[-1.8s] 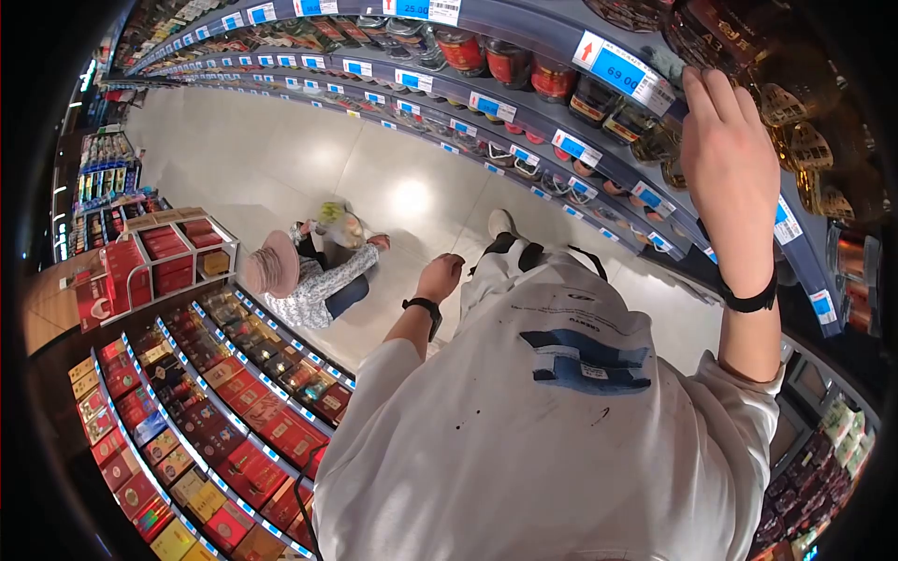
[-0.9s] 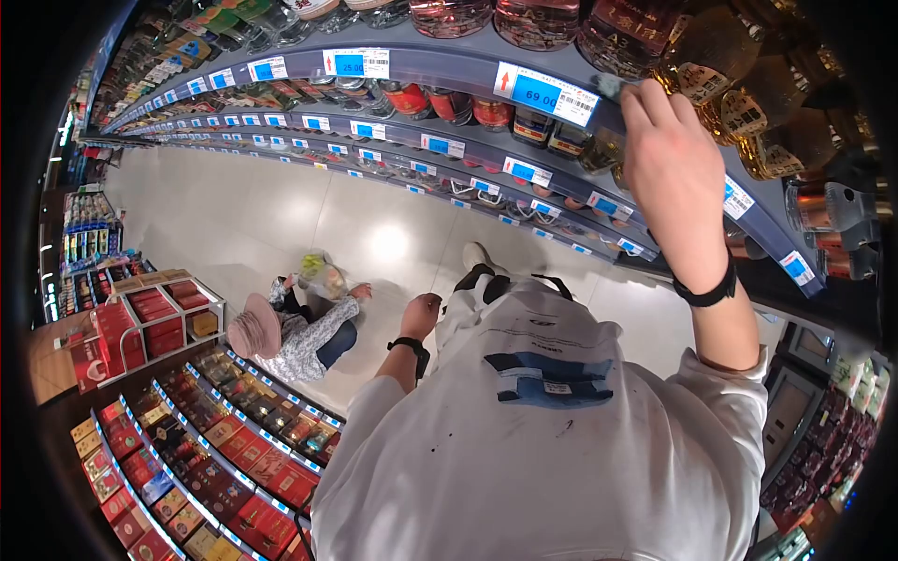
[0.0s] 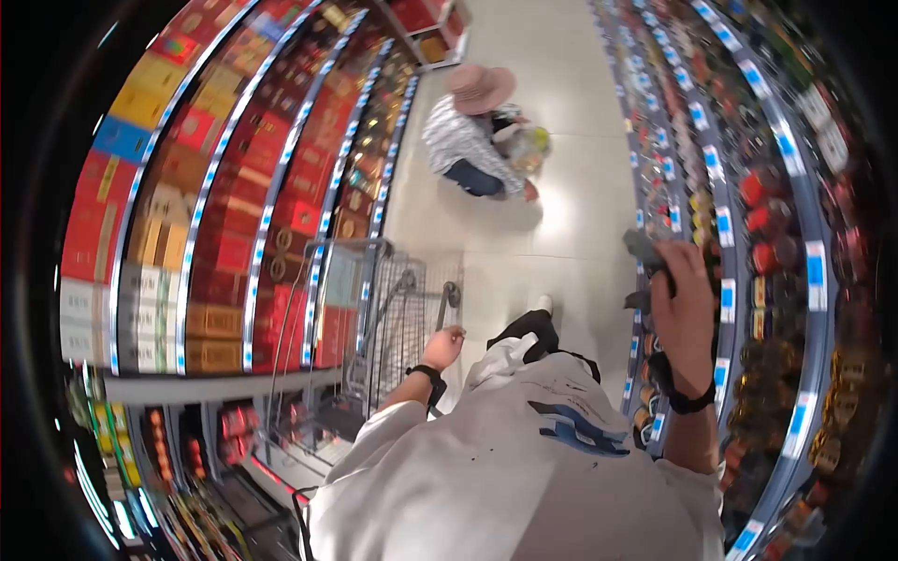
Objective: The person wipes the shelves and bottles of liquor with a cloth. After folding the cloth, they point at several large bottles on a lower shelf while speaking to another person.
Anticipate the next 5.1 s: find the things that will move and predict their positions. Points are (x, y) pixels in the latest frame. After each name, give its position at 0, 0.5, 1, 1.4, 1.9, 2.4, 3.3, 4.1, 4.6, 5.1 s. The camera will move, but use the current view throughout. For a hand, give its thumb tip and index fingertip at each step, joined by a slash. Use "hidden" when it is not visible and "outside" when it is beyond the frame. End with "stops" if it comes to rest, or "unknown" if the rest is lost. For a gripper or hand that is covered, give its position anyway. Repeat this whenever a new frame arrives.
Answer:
grey-green cleaning cloth: (645, 257) (418, 251) (349, 199) (348, 132) (322, 110) (280, 108) (363, 5) outside outside outside
left hand: (460, 336)/(465, 333) (439, 293)/(432, 254) (367, 213)/(368, 209) (365, 140)/(366, 136) (332, 113)/(335, 111) (285, 112)/(288, 115) (358, 13)/(363, 12) outside outside outside
right hand: (667, 273)/(659, 245) (413, 248)/(404, 230) (351, 204)/(343, 190) (356, 131)/(345, 124) (327, 107)/(322, 104) (282, 103)/(279, 102) outside outside outside unknown

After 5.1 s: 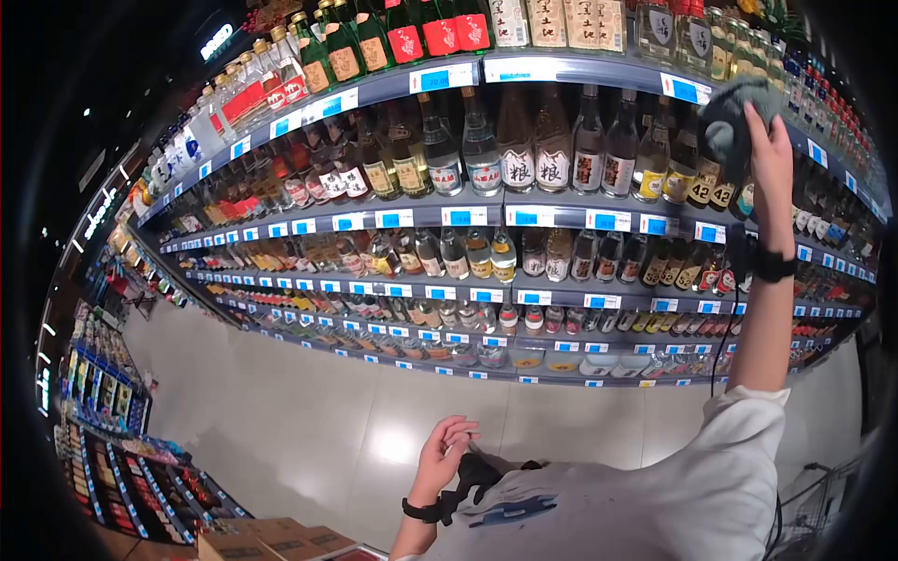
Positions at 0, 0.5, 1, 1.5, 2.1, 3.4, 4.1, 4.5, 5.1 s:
grey-green cleaning cloth: (735, 123) (636, 51) (731, 64) (738, 98) (615, 47) (528, 53) (473, 52) (419, 62) (413, 59)
left hand: (465, 437)/(464, 419) (383, 370)/(383, 366) (400, 339)/(400, 335) (409, 332)/(409, 326) (406, 337)/(407, 332) (401, 351)/(402, 348) (389, 381)/(390, 380) (347, 452)/(349, 453) (333, 423)/(337, 425)
right hand: (747, 104)/(742, 100) (645, 58)/(648, 46) (742, 54)/(749, 49) (746, 89)/(746, 89) (617, 66)/(619, 52) (518, 56)/(525, 41) (467, 56)/(477, 44) (414, 66)/(423, 52) (407, 63)/(420, 50)

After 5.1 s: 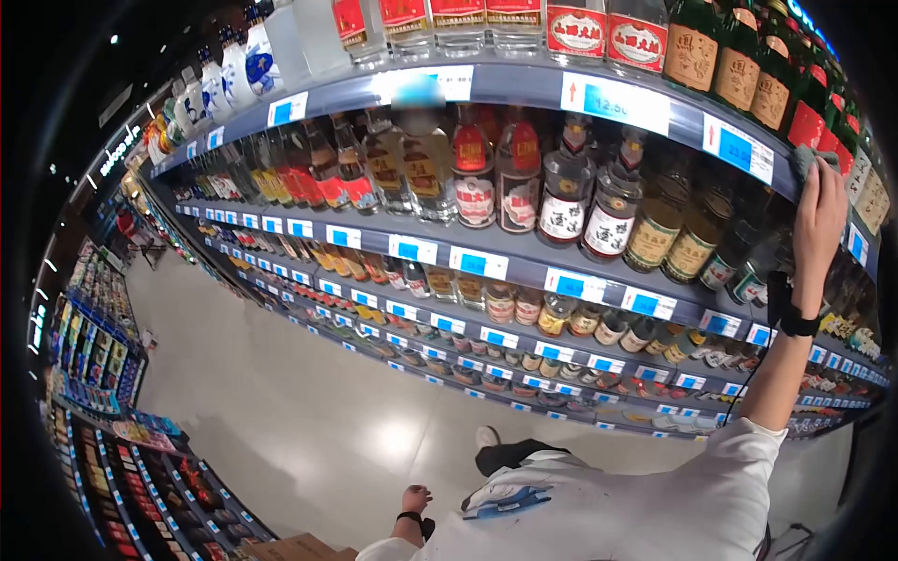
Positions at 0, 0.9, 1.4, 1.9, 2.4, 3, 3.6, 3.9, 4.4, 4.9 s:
grey-green cleaning cloth: (812, 163) hidden hidden hidden hidden outside outside outside outside outside
left hand: (424, 486)/(426, 486) (393, 413)/(399, 416) unknown

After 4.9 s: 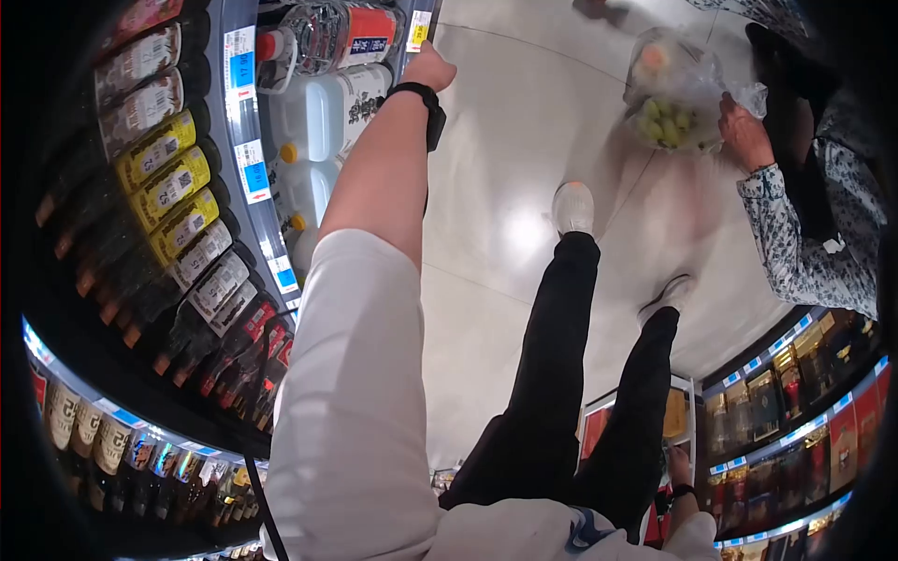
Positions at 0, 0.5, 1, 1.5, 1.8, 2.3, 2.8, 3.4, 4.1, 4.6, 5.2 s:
grey-green cleaning cloth: (665, 463) (676, 459) (724, 530) outside outside outside outside outside outside outside outside
left hand: (446, 68)/(421, 47) (535, 261)/(542, 212) outside/(713, 547) outside outside outside outside outside outside outside outside
right hand: (669, 448)/(664, 451) (689, 444)/(682, 449) (703, 543)/(735, 511) outside outside outside outside outside outside outside outside

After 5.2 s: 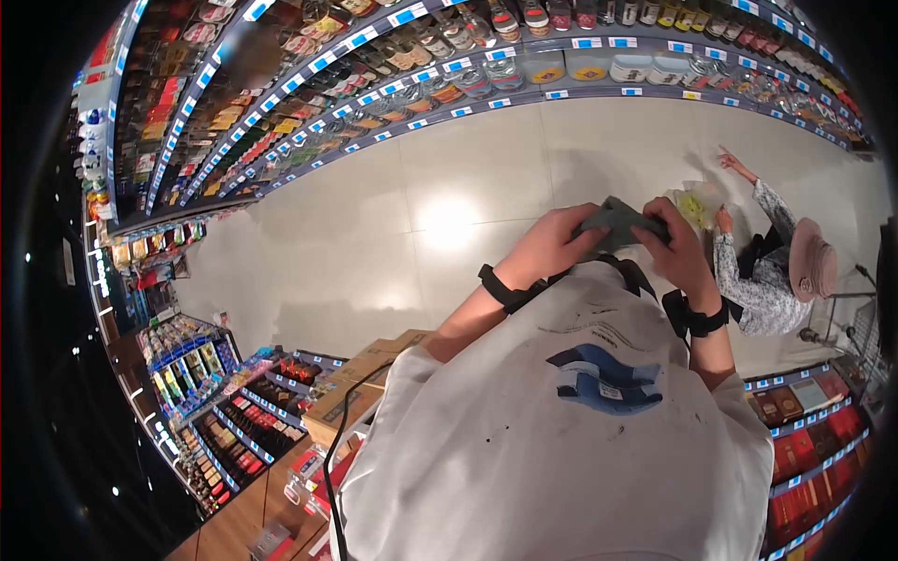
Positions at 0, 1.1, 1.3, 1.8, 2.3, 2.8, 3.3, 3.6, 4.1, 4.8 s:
grey-green cleaning cloth: (617, 224) (732, 271) (704, 305) (601, 322) (580, 294) (582, 288) (586, 284) (585, 281) (578, 289) (590, 307)
left hand: (600, 232)/(602, 226) (701, 238)/(705, 226) (672, 193)/(677, 184) (678, 150)/(682, 140) (742, 131)/(743, 114) (734, 128)/(736, 114) (735, 128)/(737, 112) (735, 128)/(737, 112) (727, 142)/(730, 133) (644, 209)/(639, 202)
right hand: (637, 231)/(640, 218) (734, 285)/(735, 279) (698, 307)/(696, 308) (605, 319)/(598, 321) (583, 292)/(578, 292) (585, 286)/(580, 286) (588, 283)/(583, 284) (588, 282)/(582, 283) (581, 288)/(575, 289) (594, 316)/(588, 318)

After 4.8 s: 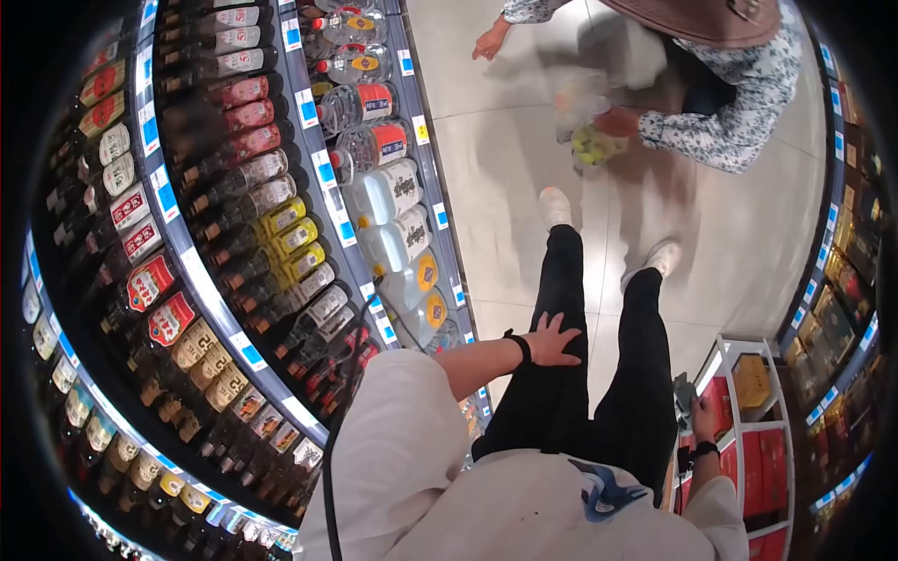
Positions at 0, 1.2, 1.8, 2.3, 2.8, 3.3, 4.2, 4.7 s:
grey-green cleaning cloth: (683, 396) (685, 397) (682, 396) (683, 394) (686, 390) (686, 387) (686, 377) (679, 360)
right hand: (693, 398)/(691, 405) (694, 399)/(691, 406) (690, 397)/(688, 406) (691, 396)/(689, 404) (693, 390)/(690, 397) (693, 388)/(692, 397) (692, 378)/(690, 386) (687, 363)/(685, 370)

